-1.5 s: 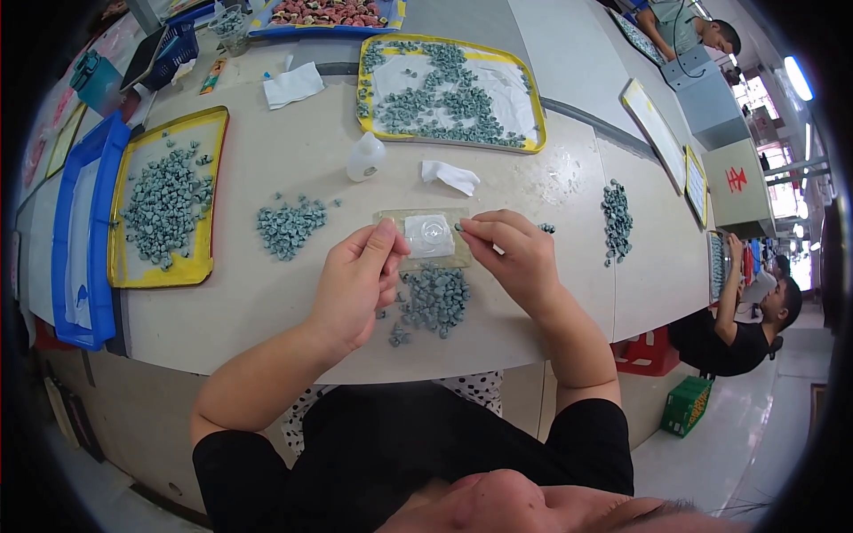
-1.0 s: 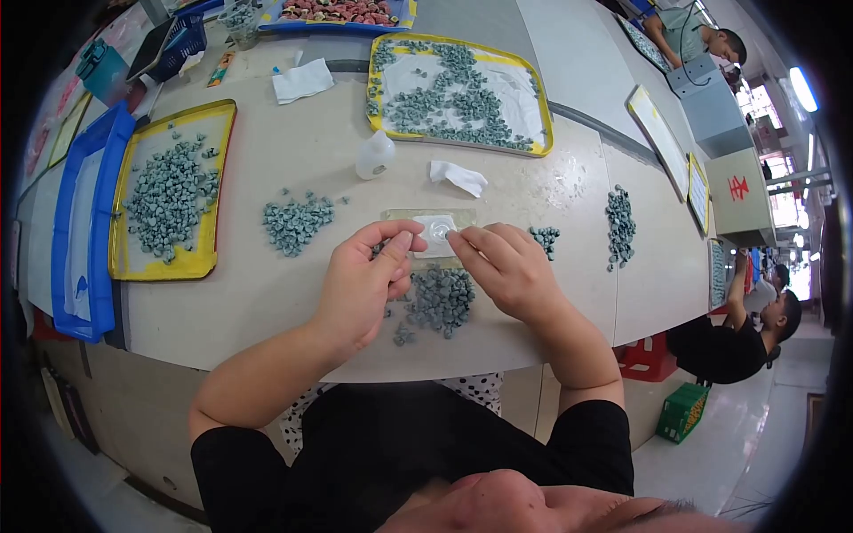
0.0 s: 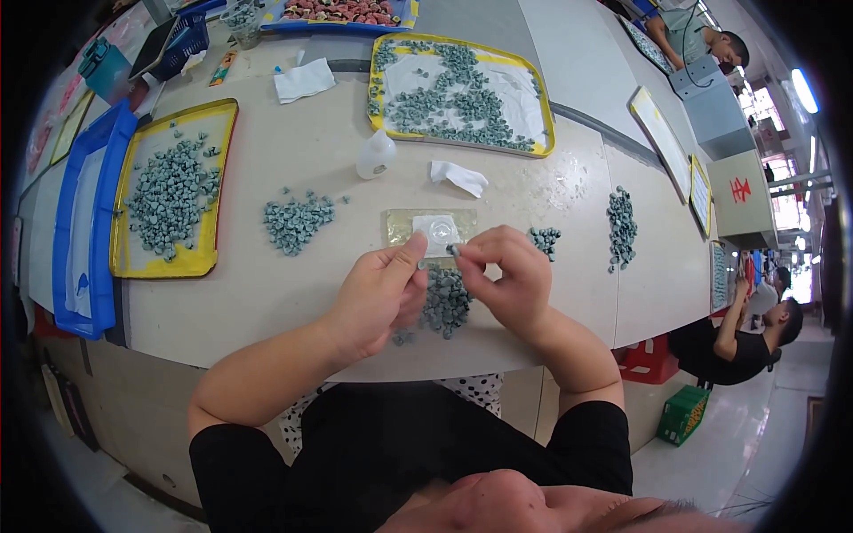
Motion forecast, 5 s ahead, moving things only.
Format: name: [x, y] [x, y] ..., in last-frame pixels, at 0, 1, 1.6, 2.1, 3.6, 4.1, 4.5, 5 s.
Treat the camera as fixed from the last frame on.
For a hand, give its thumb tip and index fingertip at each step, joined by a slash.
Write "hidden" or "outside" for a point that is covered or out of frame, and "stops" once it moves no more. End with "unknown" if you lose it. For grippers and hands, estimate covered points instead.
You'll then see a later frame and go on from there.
small grey-green plastic part: [452, 249] [414, 277] hidden hidden hidden hidden hidden hidden
small grey-green plastic part: hidden hidden hidden hidden [448, 236] [435, 231] [431, 235] [424, 242]
handful of grey-green plastic parts: hidden hidden hidden hidden [377, 250] [362, 241] hidden hidden
left hand: [415, 234]/[412, 282] [400, 250]/[414, 292] [406, 250]/[409, 280] [436, 266]/[421, 305] [410, 237]/[424, 231] [393, 222]/[401, 214] [392, 229]/[394, 245] [400, 239]/[406, 264]
right hand: [460, 256]/[465, 250] [418, 288]/[418, 279] [422, 278]/[419, 263] [528, 232]/[526, 220] [462, 251]/[455, 235] [463, 258]/[441, 233] [437, 249]/[440, 233] [431, 252]/[436, 244]

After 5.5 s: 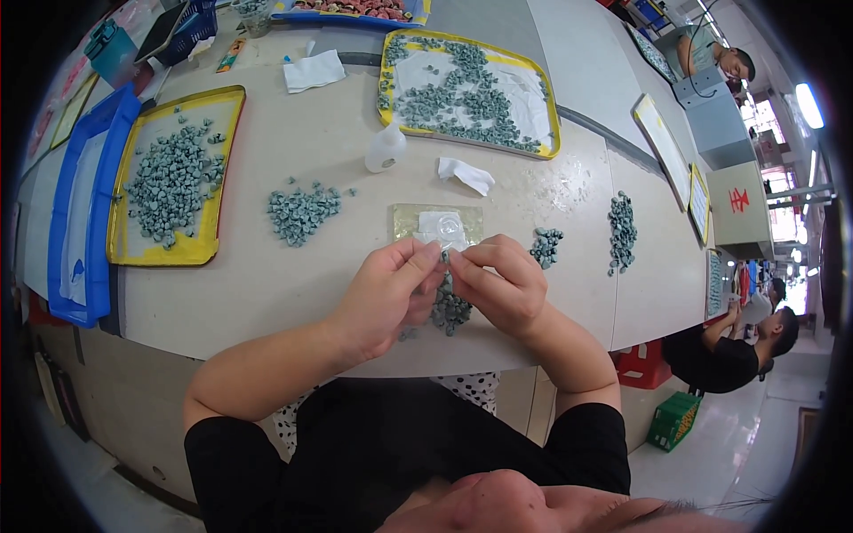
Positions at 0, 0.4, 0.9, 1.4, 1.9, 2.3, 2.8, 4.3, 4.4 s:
small grey-green plastic part: hidden hidden hidden hidden [462, 254] [474, 237] [454, 231] [471, 235] [469, 236]
handful of grey-green plastic parts: hidden [404, 270] [408, 268] [412, 266] [416, 263] [406, 255] hidden [400, 248] [401, 249]
left hand: [432, 244]/[433, 268] [433, 253]/[427, 271] [451, 261]/[450, 273] [427, 227]/[440, 240] [453, 250]/[461, 261] [439, 245]/[455, 239] [411, 220]/[422, 218] [437, 242]/[441, 235] [439, 241]/[443, 240]
right hand: [460, 270]/[455, 259] [450, 270]/[453, 266] [547, 235]/[547, 220] [512, 232]/[505, 216] [475, 265]/[472, 250] [487, 254]/[484, 239] [479, 258]/[461, 234] [480, 240]/[480, 238] [477, 241]/[477, 239]

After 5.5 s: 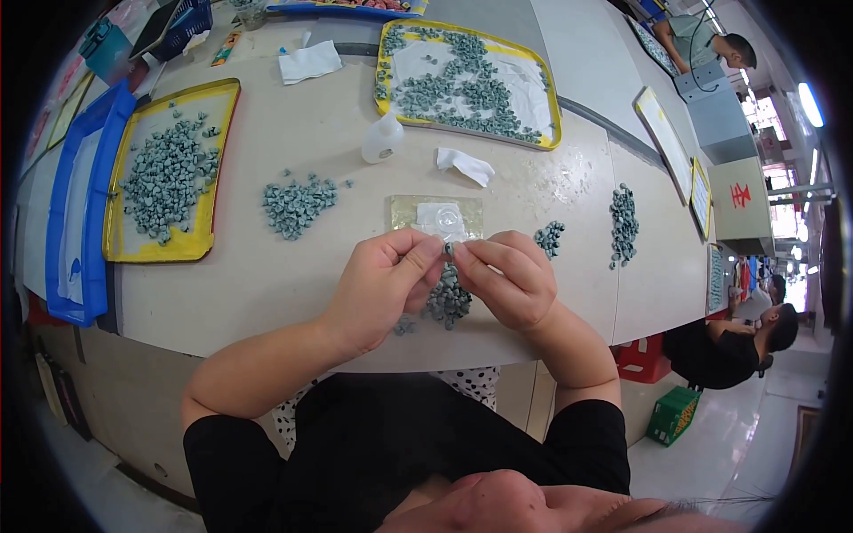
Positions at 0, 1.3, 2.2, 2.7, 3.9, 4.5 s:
handful of grey-green plastic parts: hidden [400, 261] [408, 273] hidden [408, 223] [386, 216]
left hand: [432, 242]/[439, 261] [437, 247]/[446, 256] [453, 277]/[443, 286] [418, 362]/[414, 343] [428, 187]/[420, 200] [399, 182]/[410, 185]
right hand: [463, 266]/[461, 253] [463, 247]/[460, 230] [497, 266]/[497, 256] [572, 262]/[566, 251] [537, 245]/[530, 234] [497, 207]/[492, 195]

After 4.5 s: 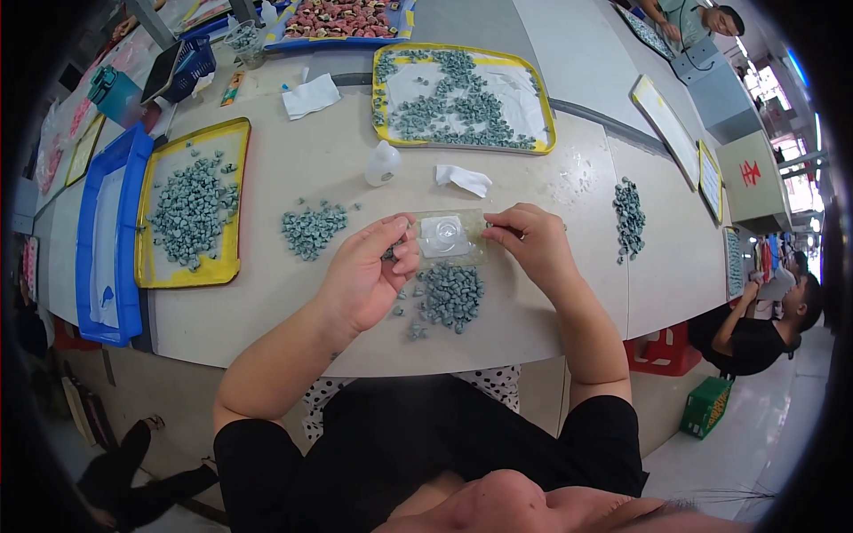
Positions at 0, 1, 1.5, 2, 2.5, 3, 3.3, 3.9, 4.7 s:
small grey-green plastic part: hidden [453, 227] [432, 230] [432, 240] [418, 250] [419, 254] [426, 260] [434, 249] hidden
handful of grey-green plastic parts: [392, 249] hidden hidden hidden hidden [383, 273] [391, 277] [399, 268] [399, 261]
left hand: [400, 219]/[410, 220] [396, 220]/[409, 243] [396, 231]/[410, 251] [403, 241]/[413, 262] [405, 247]/[415, 267] [406, 255]/[412, 267] [414, 260]/[415, 271] [422, 255]/[430, 260] [428, 253]/[427, 266]
right hand: [495, 228]/[489, 217] [477, 250]/[463, 226] [457, 255]/[441, 231] [442, 255]/[441, 243] [432, 262]/[430, 252] [429, 263]/[425, 255] [432, 266]/[431, 261] [445, 258]/[441, 246] [467, 239]/[464, 229]

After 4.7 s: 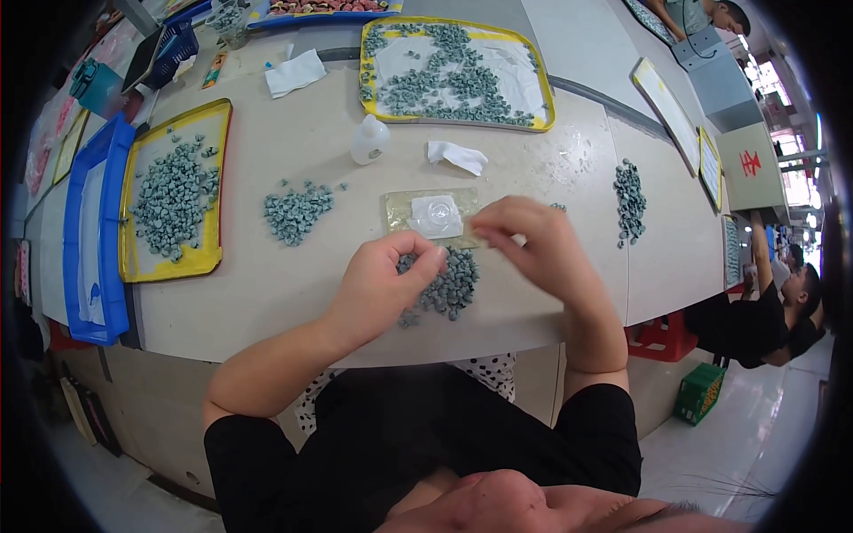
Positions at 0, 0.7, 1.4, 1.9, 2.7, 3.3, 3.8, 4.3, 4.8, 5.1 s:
small grey-green plastic part: hidden hidden [394, 264] [415, 232] [412, 223] [422, 233] [390, 256] [386, 264] hidden hidden
handful of grey-green plastic parts: [405, 263] [397, 243] hidden hidden hidden hidden hidden hidden hidden [363, 274]
left hand: [441, 253]/[438, 267] [392, 215]/[420, 217] [378, 262]/[403, 277] [379, 255]/[398, 236] [359, 228]/[373, 251] [374, 222]/[371, 271] [376, 228]/[381, 279] [372, 242]/[367, 279] [386, 246]/[370, 274] [394, 246]/[373, 284]
right hand: [486, 235]/[483, 224] [535, 236]/[530, 232] [406, 269]/[400, 258] [432, 249]/[424, 230] [422, 237]/[420, 218] [429, 238]/[435, 239] [408, 275]/[402, 258] [391, 274]/[391, 260] [415, 272]/[401, 267] [526, 213]/[521, 201]

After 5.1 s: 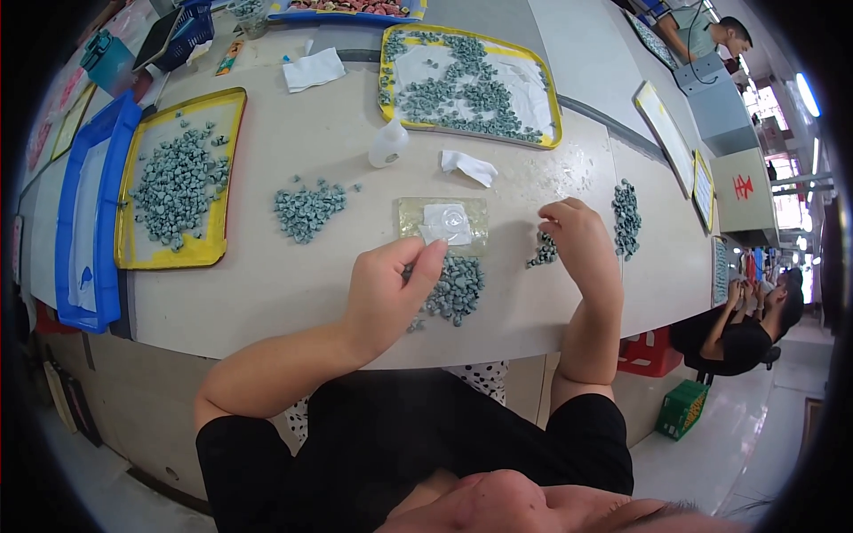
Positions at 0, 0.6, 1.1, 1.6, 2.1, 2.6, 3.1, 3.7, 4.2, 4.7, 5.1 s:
small grey-green plastic part: hidden hidden hidden hidden [456, 211] [439, 222] [462, 215] [461, 226] [441, 248] [436, 259] [440, 258]
handful of grey-green plastic parts: [407, 272] [413, 268] hidden hidden hidden [367, 239] [388, 243] hidden hidden hidden hidden
left hand: [440, 246]/[414, 282] [447, 246]/[428, 277] [457, 246]/[465, 274] [460, 249]/[472, 272] [411, 240]/[429, 241] [393, 220]/[406, 228] [417, 235]/[416, 222] [418, 228]/[423, 247] [425, 230]/[424, 266] [423, 247]/[426, 273] [427, 253]/[433, 268]
right hand: [548, 224]/[543, 213] [542, 216]/[536, 206] [481, 246]/[475, 234] [476, 265]/[470, 251] [474, 226]/[468, 213] [464, 247]/[446, 225] [471, 221]/[470, 217] [468, 227]/[470, 234] [454, 256]/[458, 249] [441, 269]/[442, 264] [442, 261]/[445, 252]

